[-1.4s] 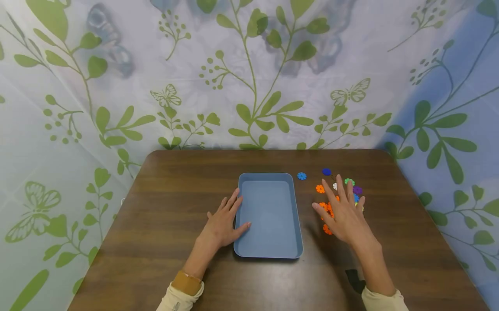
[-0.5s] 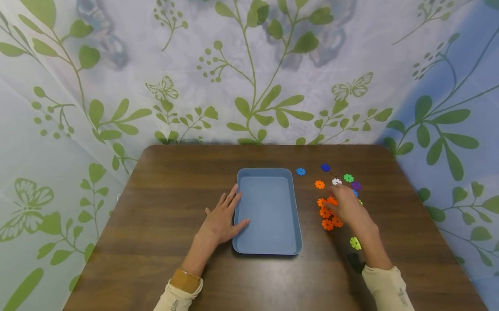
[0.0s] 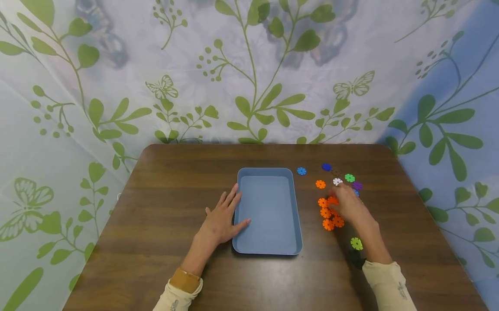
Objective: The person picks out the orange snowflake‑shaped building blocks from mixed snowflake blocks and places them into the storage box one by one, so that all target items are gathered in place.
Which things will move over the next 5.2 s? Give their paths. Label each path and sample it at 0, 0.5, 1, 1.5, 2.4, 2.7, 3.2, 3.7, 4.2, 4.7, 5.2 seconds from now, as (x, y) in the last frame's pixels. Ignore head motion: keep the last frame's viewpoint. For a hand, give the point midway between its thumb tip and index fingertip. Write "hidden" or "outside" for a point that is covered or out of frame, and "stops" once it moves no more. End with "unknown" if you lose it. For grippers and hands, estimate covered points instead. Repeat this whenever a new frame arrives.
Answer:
orange snowflake block: (333, 201) (333, 200) (332, 199) (332, 201) (325, 193) (312, 195) (289, 193) (269, 202) (253, 212) (247, 222) (248, 228)
right hand: (333, 204) (334, 204) (335, 202) (336, 202) (331, 192) (317, 193) (292, 190) (271, 201) (255, 210) (250, 220) (250, 225)

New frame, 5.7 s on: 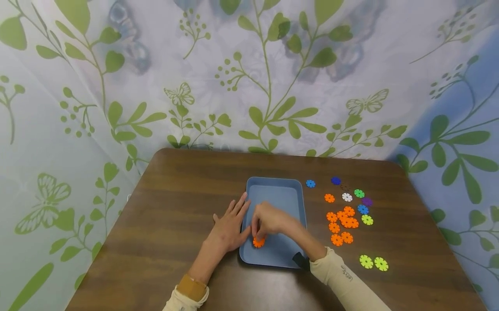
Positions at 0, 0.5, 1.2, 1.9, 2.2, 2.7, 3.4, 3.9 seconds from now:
orange snowflake block: (258, 242) (260, 246) (263, 249) stops
right hand: (259, 240) (261, 245) (263, 248) (265, 248) (265, 247) (265, 248) (265, 233) (295, 202)

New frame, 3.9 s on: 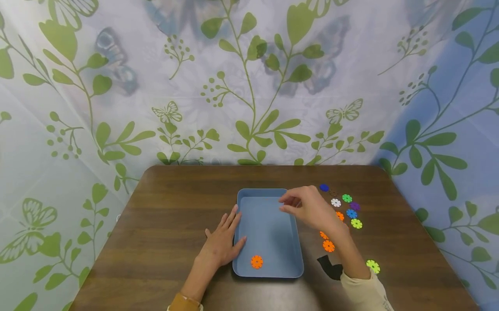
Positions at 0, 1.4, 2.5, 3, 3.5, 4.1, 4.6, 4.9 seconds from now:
orange snowflake block: hidden (337, 226) (337, 225) (336, 225) (337, 225) (336, 222) (336, 217) (333, 213)
right hand: (284, 209) (340, 224) (339, 226) (339, 227) (340, 227) (339, 223) (339, 218) (335, 214)

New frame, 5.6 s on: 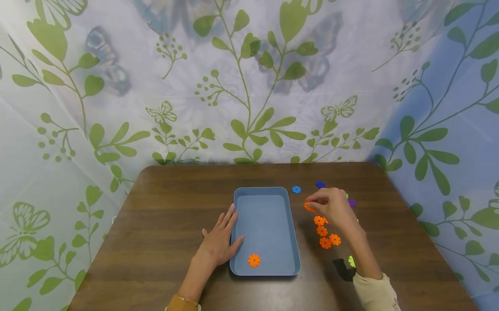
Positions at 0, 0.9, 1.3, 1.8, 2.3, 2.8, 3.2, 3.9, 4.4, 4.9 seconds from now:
orange snowflake block: (310, 206) (292, 204) (282, 208) (272, 209) (260, 219) (254, 229) (251, 234) (250, 240) stops
right hand: (310, 204) (293, 202) (283, 206) (273, 208) (261, 218) (256, 227) (254, 232) (253, 238) stops

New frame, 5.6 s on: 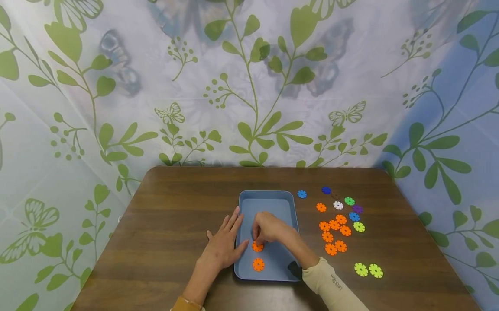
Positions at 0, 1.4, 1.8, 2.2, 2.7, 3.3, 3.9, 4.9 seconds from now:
right hand: (260, 245) (258, 242) (259, 234) (266, 218) (283, 205) (309, 204) (324, 208) (326, 207)

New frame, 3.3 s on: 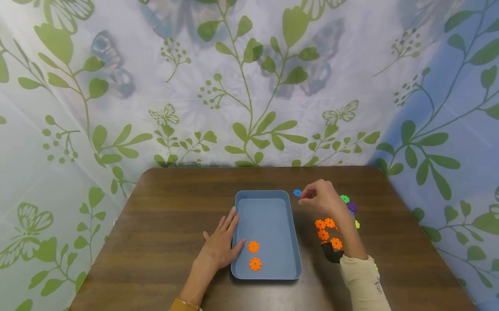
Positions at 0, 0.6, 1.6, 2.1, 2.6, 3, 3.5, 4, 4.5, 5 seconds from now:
orange snowflake block: (316, 206) (316, 206) (316, 206) (315, 205) (316, 205) (316, 206) (316, 208) (316, 204) (315, 198) (311, 192)
right hand: (304, 202) (319, 206) (321, 205) (321, 207) (321, 208) (320, 209) (319, 208) (320, 203) (319, 195) (317, 189)

